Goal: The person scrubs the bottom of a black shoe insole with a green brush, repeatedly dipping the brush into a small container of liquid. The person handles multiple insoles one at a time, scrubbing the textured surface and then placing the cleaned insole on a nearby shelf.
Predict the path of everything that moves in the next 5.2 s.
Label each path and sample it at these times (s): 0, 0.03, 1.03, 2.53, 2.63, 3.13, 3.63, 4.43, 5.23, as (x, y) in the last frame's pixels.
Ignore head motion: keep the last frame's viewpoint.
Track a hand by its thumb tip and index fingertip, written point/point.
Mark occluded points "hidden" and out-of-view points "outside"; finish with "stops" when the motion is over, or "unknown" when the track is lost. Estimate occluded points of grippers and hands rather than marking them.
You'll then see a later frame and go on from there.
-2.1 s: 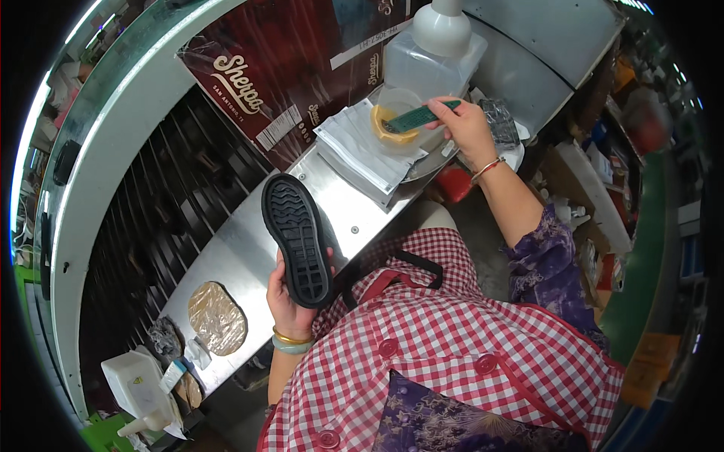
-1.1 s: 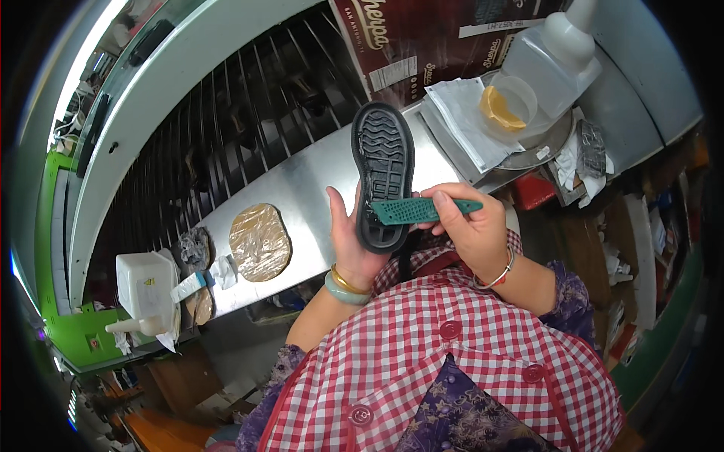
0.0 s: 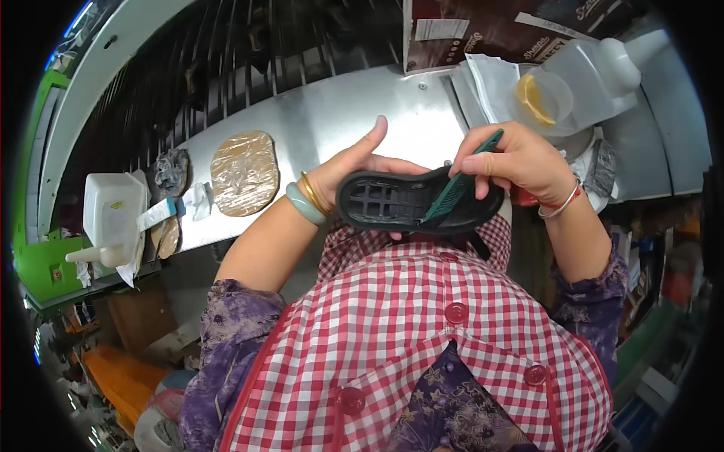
green brush: (459, 184) (466, 182) (454, 115) (351, 176) (341, 170) (347, 149) (432, 155) (455, 97) (443, 137)
black shoe sole: (416, 202) (417, 200) (396, 147) (372, 163) (350, 166) (354, 170) (359, 161) (365, 143) (312, 147)
left hand: (380, 119)/(429, 179) (381, 118)/(428, 177) (347, 159)/(399, 154) (334, 132)/(374, 166) (333, 127)/(368, 160) (339, 118)/(351, 161) (348, 113)/(352, 160) (332, 111)/(366, 129) (389, 195)/(331, 121)
right hand: (461, 161)/(459, 169) (470, 162)/(467, 170) (482, 115)/(463, 105) (362, 162)/(351, 165) (349, 156)/(340, 159) (347, 139)/(342, 146) (439, 143)/(430, 145) (496, 98)/(481, 83) (449, 129)/(442, 127)

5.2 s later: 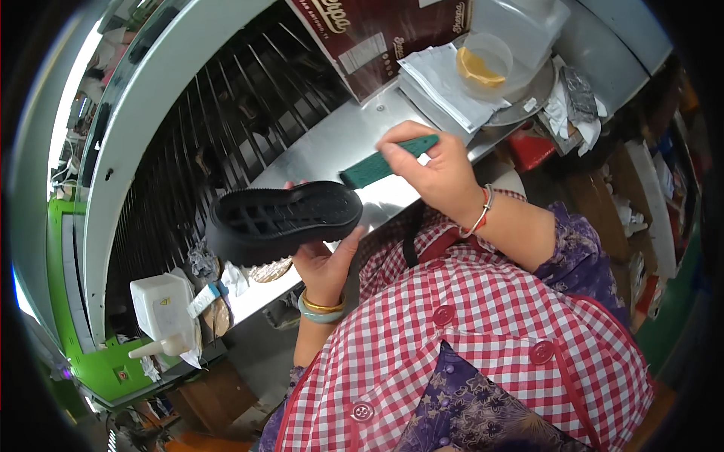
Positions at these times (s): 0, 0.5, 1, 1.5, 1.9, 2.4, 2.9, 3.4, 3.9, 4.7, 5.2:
green brush: (385, 164) (403, 132) (337, 194) (368, 163) (394, 143) (398, 156) (387, 168) (393, 218) (496, 92) (531, 85) (522, 71)
black shoe sole: (285, 219) (321, 193) (356, 219) (336, 228) (369, 217) (398, 201) (379, 186) (379, 182) (332, 130) outside outside
black shoe sole: (150, 34) (150, 34) (150, 34) (150, 34) (150, 34) (150, 34) (150, 34) (150, 34) (150, 34) (186, 12) (111, 28)
left hand: (365, 231)/(292, 191) (330, 218)/(311, 186) (304, 227)/(345, 206) (287, 239)/(334, 214) (319, 222)/(371, 202) (387, 225)/(369, 194) (343, 216)/(366, 187) (336, 210)/(365, 190) (268, 228)/(327, 136) outside/(178, 13) (98, 89)/(123, 38)
right hand: (386, 155)/(381, 154) (416, 111)/(406, 116) (350, 193)/(341, 185) (372, 157)/(366, 153) (395, 132)/(395, 132) (400, 150)/(400, 149) (408, 183)/(391, 176) (411, 230)/(396, 218) (510, 141)/(519, 118) (566, 105)/(550, 90) (546, 62)/(529, 63)

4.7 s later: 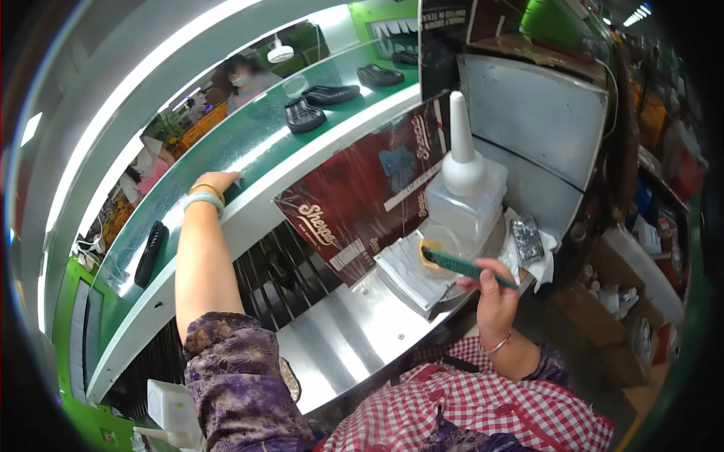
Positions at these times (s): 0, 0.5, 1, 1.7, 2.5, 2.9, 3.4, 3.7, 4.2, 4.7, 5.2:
green brush: (462, 267) (465, 249) (454, 244) (393, 311) (378, 364) (371, 363) (382, 361) (414, 347) (454, 246) (449, 263) (383, 319)
black shoe sole: (231, 191) (196, 214) (357, 337) (369, 334) (364, 334) (383, 372) (389, 372) (385, 369) (357, 349) (366, 325) (368, 329)
left hand: (235, 175)/(221, 183) (197, 261)/(201, 218) (357, 364)/(360, 338) (330, 346)/(365, 328) (322, 348)/(360, 327) (342, 342)/(392, 339) (341, 337)/(392, 355) (346, 339)/(385, 352) (323, 363)/(357, 352) (340, 344)/(371, 333) (336, 353)/(374, 335)
right hand: (486, 272)/(476, 264) (480, 237)/(470, 239) (455, 237)/(456, 236) (405, 296)/(398, 297) (384, 356)/(379, 355) (363, 356)/(367, 358) (376, 351)/(381, 353) (413, 341)/(414, 342) (458, 238)/(458, 235) (467, 246)/(459, 252) (397, 308)/(385, 307)

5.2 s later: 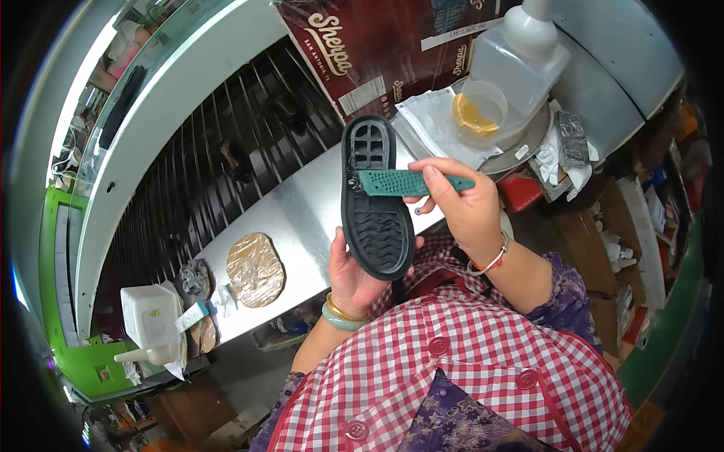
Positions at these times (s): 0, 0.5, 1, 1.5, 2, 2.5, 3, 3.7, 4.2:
green brush: (407, 183) (395, 243) (383, 252) (367, 249) (371, 250) (388, 183) (394, 218) (433, 181) (343, 230)
black shoe sole: (376, 198) (369, 197) (396, 233) (381, 250) (386, 258) (345, 220) (311, 217) (333, 224) (345, 256)
left hand: (332, 228)/(385, 207) (323, 221)/(378, 205) (347, 217)/(393, 219) (340, 215)/(375, 230) (354, 224)/(378, 245) (329, 239)/(346, 211) (348, 250)/(305, 212) (349, 251)/(339, 219) (311, 252)/(351, 236)
right hand: (431, 169)/(412, 166) (412, 235)/(398, 230) (388, 231)/(380, 240) (365, 230)/(363, 239) (397, 259)/(381, 250) (409, 174)/(399, 163) (398, 211)/(398, 208) (447, 165)/(436, 171) (357, 227)/(350, 218)

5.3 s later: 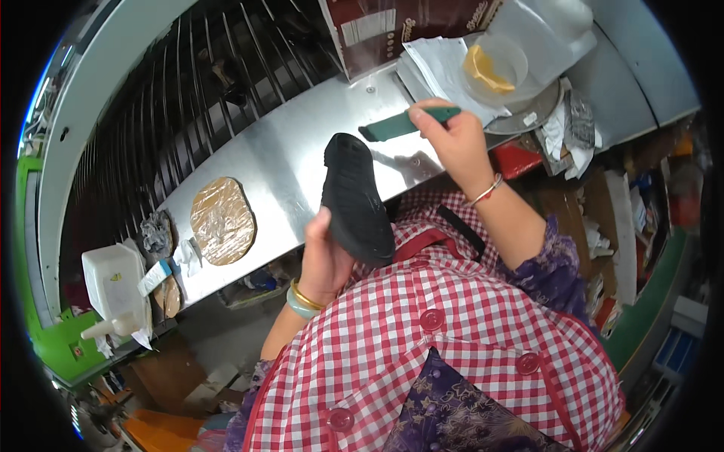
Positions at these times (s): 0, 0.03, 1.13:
green brush: (405, 123) (404, 126) (412, 179)
black shoe sole: (355, 199) (359, 197) (370, 183)
left hand: (318, 206)/(354, 186) (333, 208)/(354, 184) (367, 203)/(352, 168)
right hand: (413, 117)/(409, 115) (414, 117)/(409, 114) (419, 171)/(417, 167)

